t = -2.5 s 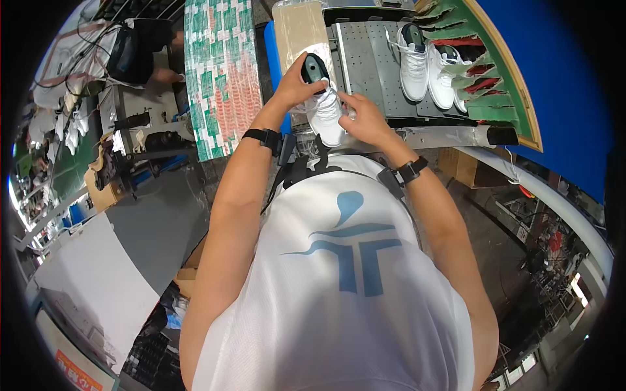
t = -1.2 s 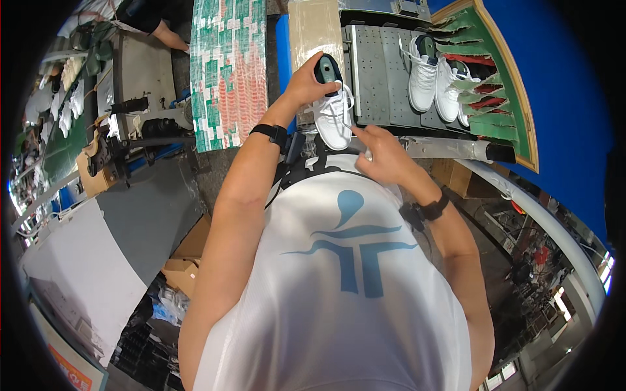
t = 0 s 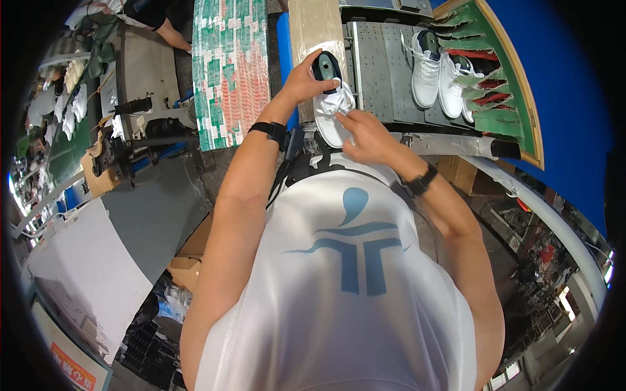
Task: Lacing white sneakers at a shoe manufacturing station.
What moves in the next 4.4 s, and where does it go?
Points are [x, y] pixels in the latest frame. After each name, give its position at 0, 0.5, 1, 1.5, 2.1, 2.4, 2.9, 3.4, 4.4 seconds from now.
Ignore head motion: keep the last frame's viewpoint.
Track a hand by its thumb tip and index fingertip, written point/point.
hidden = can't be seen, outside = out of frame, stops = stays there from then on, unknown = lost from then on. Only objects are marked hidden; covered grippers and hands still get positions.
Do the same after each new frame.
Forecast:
white sneaker with green last: [332, 101] [332, 100] [333, 101] [332, 101] [287, 100] [242, 57] [228, 64] stops
white sneaker with green last: [425, 69] [425, 69] [425, 69] [425, 69] [425, 69] [425, 69] [426, 70] [403, 73] [319, 99]
lacing hook tool with pale handle: [347, 127] [359, 125] [358, 122] [357, 129] [381, 131] [391, 142] [411, 161] [421, 168] hidden
left hand: [337, 85]/[320, 52] [340, 85]/[322, 54] [341, 85]/[323, 53] [339, 85]/[321, 53] [282, 85]/[277, 81] [241, 70]/[231, 45] [419, 78]/[398, 59] [392, 69]/[389, 62] [272, 21]/[248, 11]
right hand: [352, 140]/[341, 115] [360, 132]/[353, 106] [356, 130]/[351, 104] [361, 141]/[354, 113] [380, 141]/[381, 121] [389, 152]/[390, 132] [407, 168]/[412, 152] [417, 174]/[423, 159] [334, 126]/[328, 98]

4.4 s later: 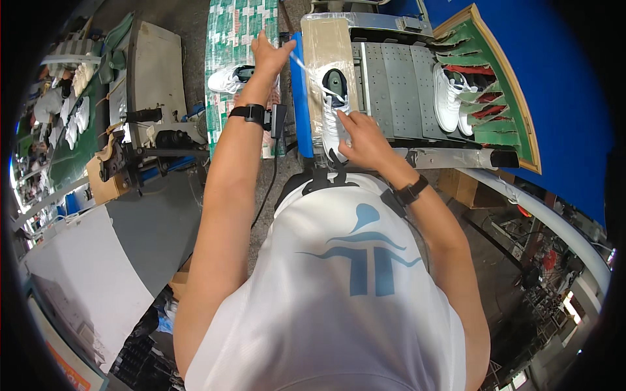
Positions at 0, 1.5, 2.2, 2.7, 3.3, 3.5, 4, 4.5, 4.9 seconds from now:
lacing hook tool with pale handle: hidden hidden [348, 124] [362, 134] [355, 123] [353, 131] [358, 151] [371, 165] [368, 155]
left hand: [288, 39]/[265, 29] [332, 98]/[324, 66] [324, 117]/[318, 121] [312, 142]/[307, 137] [343, 104]/[341, 76] [345, 103]/[344, 78] [345, 93]/[344, 82] [342, 104]/[345, 79] [341, 102]/[345, 78]
right hand: [346, 141]/[341, 114] [348, 158]/[341, 137] [348, 132]/[344, 105] [358, 141]/[355, 113] [356, 136]/[356, 111] [353, 143]/[356, 120] [357, 158]/[359, 132] [370, 171]/[370, 146] [389, 201]/[390, 187]

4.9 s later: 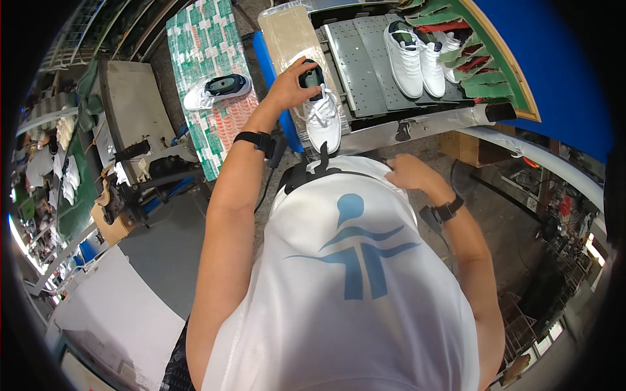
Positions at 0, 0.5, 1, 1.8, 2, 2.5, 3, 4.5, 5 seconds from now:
lacing hook tool with pale handle: [357, 136] [351, 124] [345, 113] [342, 123] [340, 134] [348, 129] [325, 123] [329, 114] [325, 113]
right hand: [390, 177]/[388, 163] [362, 134]/[361, 112] [343, 121]/[337, 98] [343, 134]/[339, 108] [340, 142]/[341, 121] [346, 141]/[337, 114] [325, 135]/[319, 112] [329, 123]/[318, 104] [321, 121]/[314, 104]

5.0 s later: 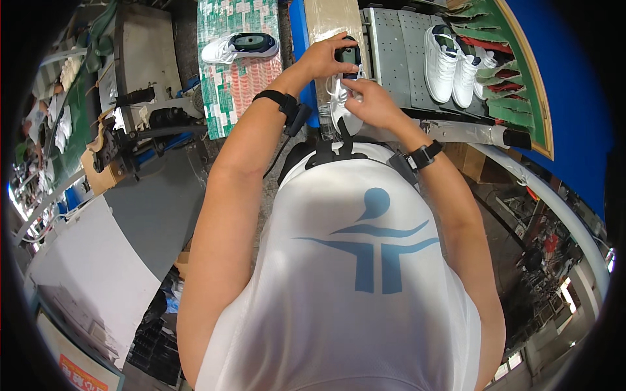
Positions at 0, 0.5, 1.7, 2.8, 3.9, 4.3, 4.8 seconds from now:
lacing hook tool with pale handle: [353, 94] [360, 99] [357, 99] [361, 108] [382, 117] [372, 112] [372, 125]
right hand: [349, 102]/[344, 83] [356, 105]/[349, 81] [354, 109]/[347, 86] [361, 114]/[353, 89] [384, 131]/[378, 104] [372, 117]/[366, 91] [374, 131]/[367, 102]

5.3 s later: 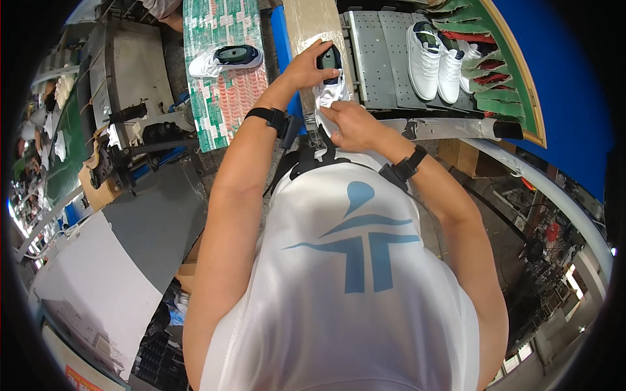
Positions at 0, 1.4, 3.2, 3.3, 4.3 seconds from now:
white sneaker with green last: [331, 90] [313, 87] [223, 88] stops
white sneaker with green last: [424, 62] [424, 62] [373, 62] [364, 66] [325, 84]
lacing hook tool with pale handle: hidden [391, 98] [422, 153] [420, 151] hidden
left hand: [339, 76]/[331, 42] [290, 81]/[283, 64] [372, 64]/[355, 51] [366, 69]/[343, 52] [263, 52]/[245, 45]
right hand: [338, 133]/[325, 110] [387, 112]/[388, 92] [427, 141]/[412, 136] [423, 136]/[408, 132] [338, 104]/[330, 74]

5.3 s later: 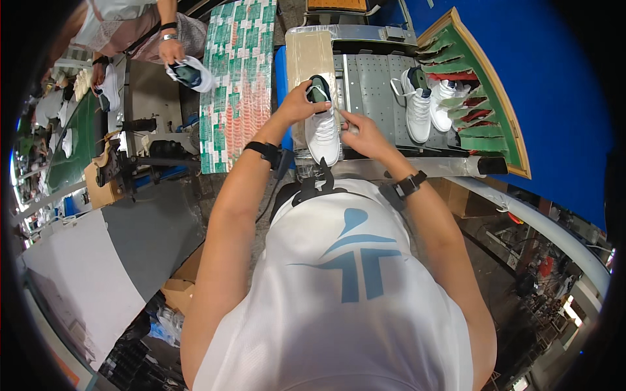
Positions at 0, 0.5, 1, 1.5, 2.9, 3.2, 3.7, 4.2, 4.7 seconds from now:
white sneaker with green last: [322, 121] [321, 121] [323, 122] [322, 123] [319, 118] [322, 121] [323, 122] [301, 118] [236, 85]
lacing hook tool with pale handle: [344, 122] [371, 170] [341, 130] [344, 153] hidden [343, 139] [341, 141] [368, 137] [376, 168]
left hand: [329, 107]/[312, 84] [324, 104]/[306, 87] [324, 104]/[304, 84] [323, 104]/[306, 84] [327, 103]/[311, 84] [326, 102]/[311, 82] [325, 103]/[309, 84] [274, 107]/[281, 103] [241, 95]/[233, 78]
right hand: [343, 137]/[339, 116] [370, 181]/[365, 153] [340, 140]/[337, 117] [344, 163]/[340, 135] [328, 155]/[322, 129] [343, 150]/[339, 126] [341, 149]/[337, 123] [366, 139]/[365, 129] [375, 173]/[376, 164]

